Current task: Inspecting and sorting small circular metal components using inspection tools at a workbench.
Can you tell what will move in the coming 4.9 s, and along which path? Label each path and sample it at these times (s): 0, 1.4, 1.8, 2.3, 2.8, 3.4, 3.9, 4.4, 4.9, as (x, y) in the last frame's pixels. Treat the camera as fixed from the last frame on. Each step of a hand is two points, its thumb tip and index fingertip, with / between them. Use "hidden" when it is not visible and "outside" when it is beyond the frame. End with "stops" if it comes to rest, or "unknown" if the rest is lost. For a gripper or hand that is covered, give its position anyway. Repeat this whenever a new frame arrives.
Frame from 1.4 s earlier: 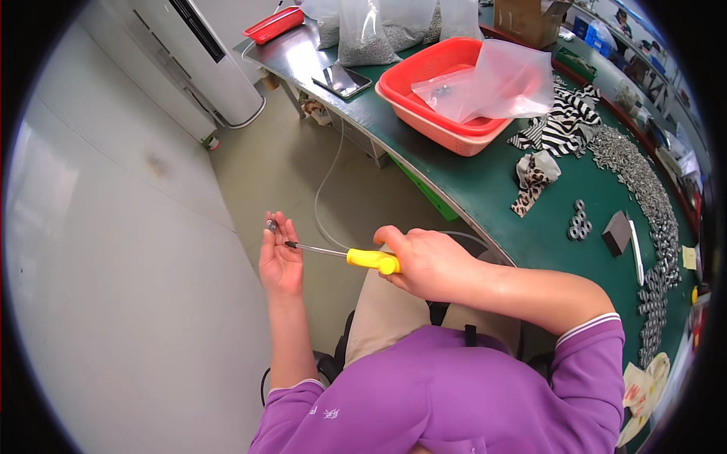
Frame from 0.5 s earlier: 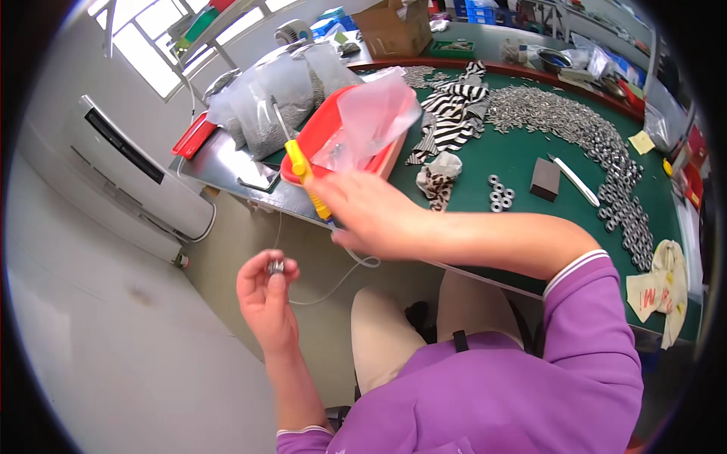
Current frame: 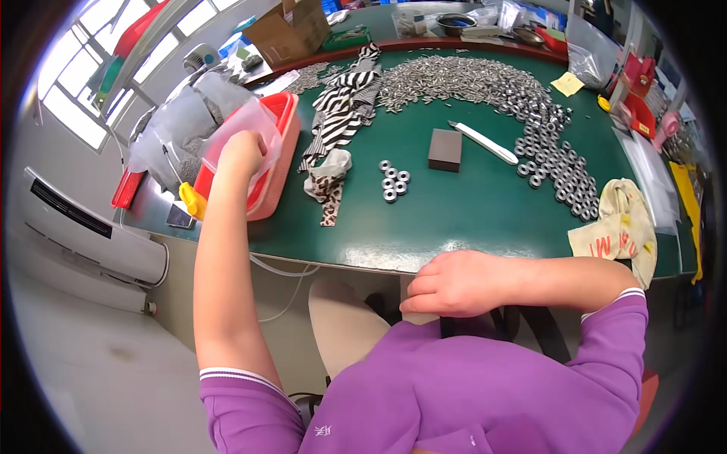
left hand: (255, 152)/(259, 151) (525, 135)/(526, 128) (520, 121)/(523, 120) (513, 125)/(519, 122) (503, 131)/(513, 120) (509, 139)/(515, 128) (512, 130)/(511, 126) (506, 129)/(516, 125) (496, 122)/(510, 106)
right hand: (434, 307)/(409, 306) (538, 131)/(538, 129) (558, 116)/(556, 113) (560, 135)/(557, 132) (558, 143)/(553, 133) (553, 138)/(555, 137) (569, 132)/(567, 127) (561, 129)/(561, 128) (558, 129)/(556, 126)

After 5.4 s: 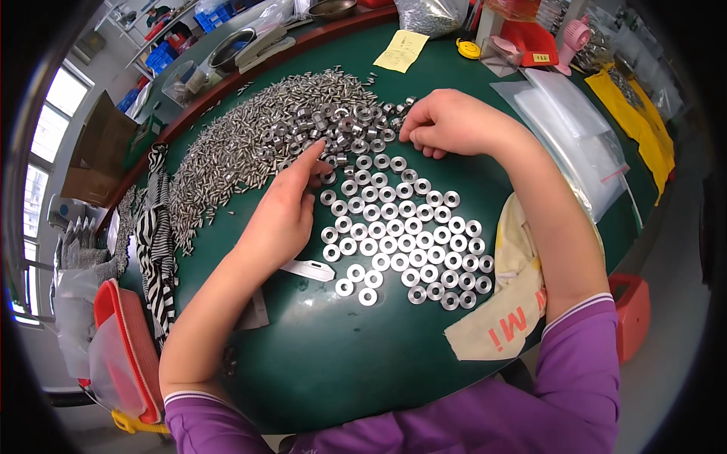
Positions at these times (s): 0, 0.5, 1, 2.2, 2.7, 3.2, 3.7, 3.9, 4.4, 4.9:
left hand: (302, 199)/(321, 144) (322, 205)/(329, 154) (356, 181)/(359, 152) (304, 180)/(319, 129) (313, 186)/(330, 139) (326, 184)/(342, 134) (330, 175)/(357, 126) (333, 173)/(358, 127) (336, 181)/(356, 134) (331, 168)/(342, 156)
right hand: (416, 137)/(411, 141) (411, 178)/(417, 164) (417, 148)/(412, 138) (416, 155)/(412, 156) (402, 142)/(394, 144) (408, 150)/(395, 140) (413, 155)/(406, 145) (405, 144)/(402, 139) (418, 135)/(405, 131) (425, 135)/(406, 131)

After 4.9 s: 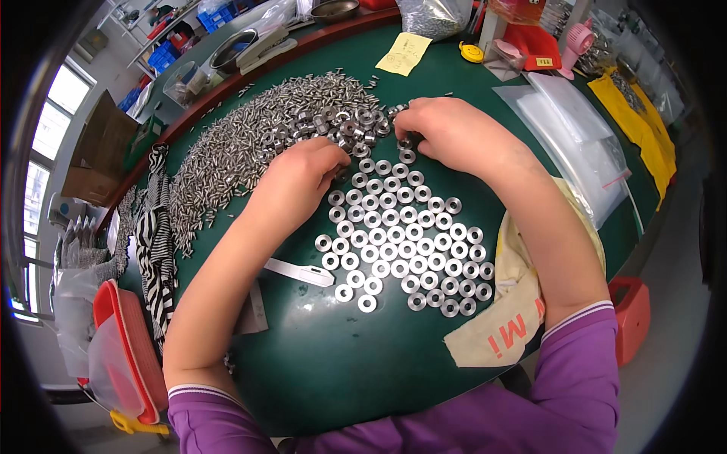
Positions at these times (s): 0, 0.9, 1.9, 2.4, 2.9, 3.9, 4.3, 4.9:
batch of metal rings: (407, 244) (407, 244) (407, 244) (407, 244) (407, 244) (407, 244) (416, 234) (439, 264)
small metal ring: hidden hidden hidden (309, 200) (190, 336) (212, 341) stops
left hand: (332, 172)/(343, 161) (311, 199)/(342, 174) (353, 191)/(343, 188) (309, 212)/(306, 150) (197, 337)/(158, 297) (279, 293)/(275, 248) (340, 208)/(330, 165) (400, 261)/(397, 202)
right hand: (426, 140)/(408, 135) (417, 140)/(410, 137) (435, 140)/(430, 128) (427, 143)/(413, 125) (427, 123)/(421, 116) (432, 131)/(412, 128) (408, 151)/(375, 158) (437, 186)/(405, 193)

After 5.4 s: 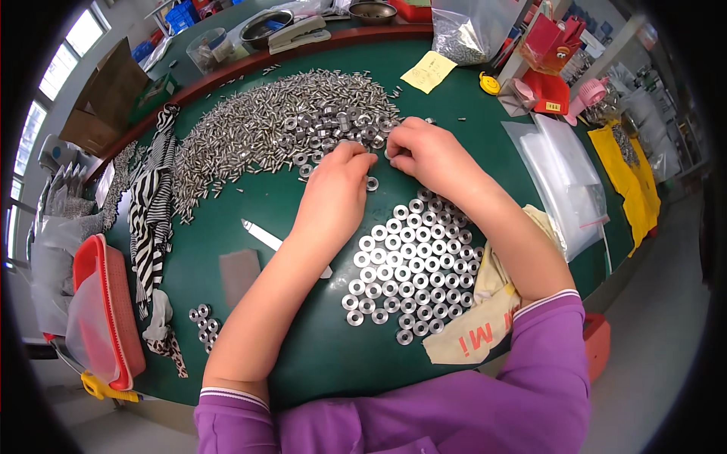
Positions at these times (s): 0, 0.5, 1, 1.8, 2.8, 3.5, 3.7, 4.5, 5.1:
small metal ring: hidden hidden hidden hidden (364, 190) (364, 181) (367, 186) (348, 185) (193, 278)
small metal ring: hidden (385, 155) (378, 167) (394, 174) (386, 189) stops
small metal ring: hidden hidden hidden hidden hidden (408, 164) (403, 173) (400, 184) (400, 184)
left hand: (363, 179)/(372, 154) (350, 184)/(353, 173) (359, 206)/(349, 180) (332, 179)/(340, 173) (363, 202)/(363, 179) (356, 179)/(357, 171) (347, 186)/(359, 173) (344, 194)/(341, 177) (194, 286)/(189, 271)
right hand: (398, 162)/(396, 151) (404, 169)/(388, 153) (389, 174)/(383, 160) (398, 182)/(394, 167) (405, 154)/(394, 148) (412, 158)/(401, 155) (410, 165)/(393, 167) (425, 137)/(414, 134) (431, 135)/(422, 124)

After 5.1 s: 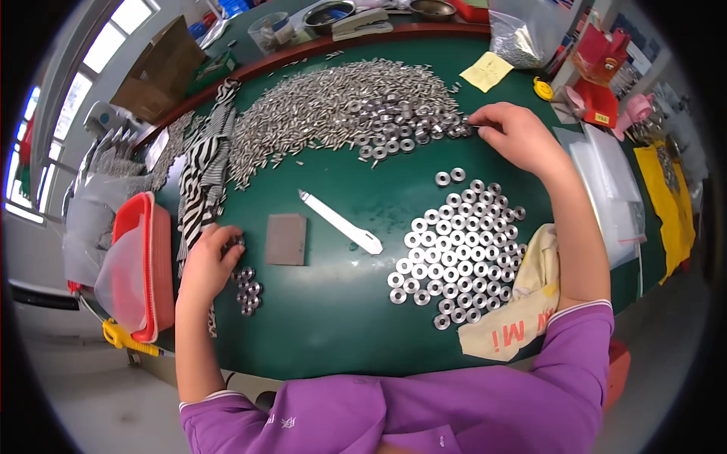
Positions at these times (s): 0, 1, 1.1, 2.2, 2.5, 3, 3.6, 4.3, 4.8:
small metal ring: (239, 242) (236, 259) stops
left hand: (238, 250)/(235, 235) (222, 196)/(213, 186) (208, 172)/(193, 153) (375, 170)/(383, 120) (389, 182)/(399, 134) (394, 185)/(409, 137) (404, 199)/(421, 148) (390, 172)/(408, 125) (393, 178)/(398, 125)
right hand: (486, 130)/(477, 120) (483, 127)/(475, 116) (483, 124)/(474, 111) (472, 144)/(458, 130) (467, 147)/(460, 132) (464, 167)/(459, 157) (471, 155)/(452, 153) (452, 140)/(435, 122) (462, 151)/(458, 138)

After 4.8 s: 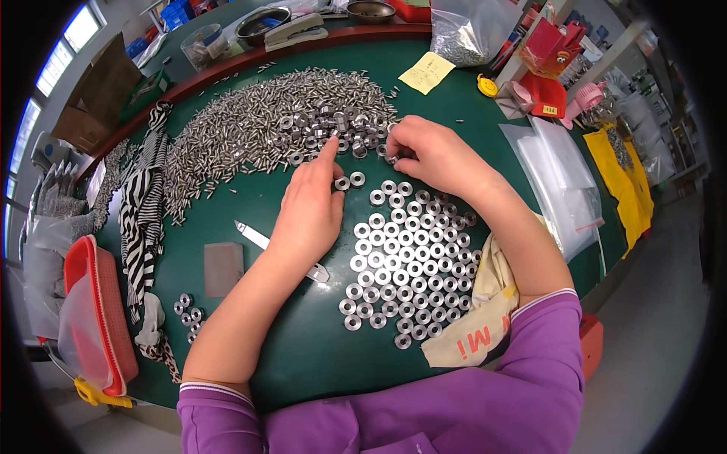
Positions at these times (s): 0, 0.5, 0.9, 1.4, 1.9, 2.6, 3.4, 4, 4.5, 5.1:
small metal ring: hidden hidden hidden hidden hidden hidden hidden (363, 176) (346, 184) (339, 159)
left hand: (331, 197)/(333, 140) (340, 206)/(353, 152) (335, 185)/(363, 140) (334, 183)/(355, 149) (328, 177)/(335, 158) (333, 191)/(341, 134) (342, 191)/(345, 143) (337, 189)/(355, 136) (329, 190)/(356, 142) (332, 174)/(303, 101)
right hand: (402, 161)/(397, 147) (410, 153)/(393, 144) (406, 165)/(389, 153) (400, 155)/(396, 147) (405, 146)/(388, 138) (408, 144)/(395, 140) (407, 161)/(380, 149) (400, 132)/(377, 114) (399, 135)/(379, 115) (367, 160)/(357, 147)

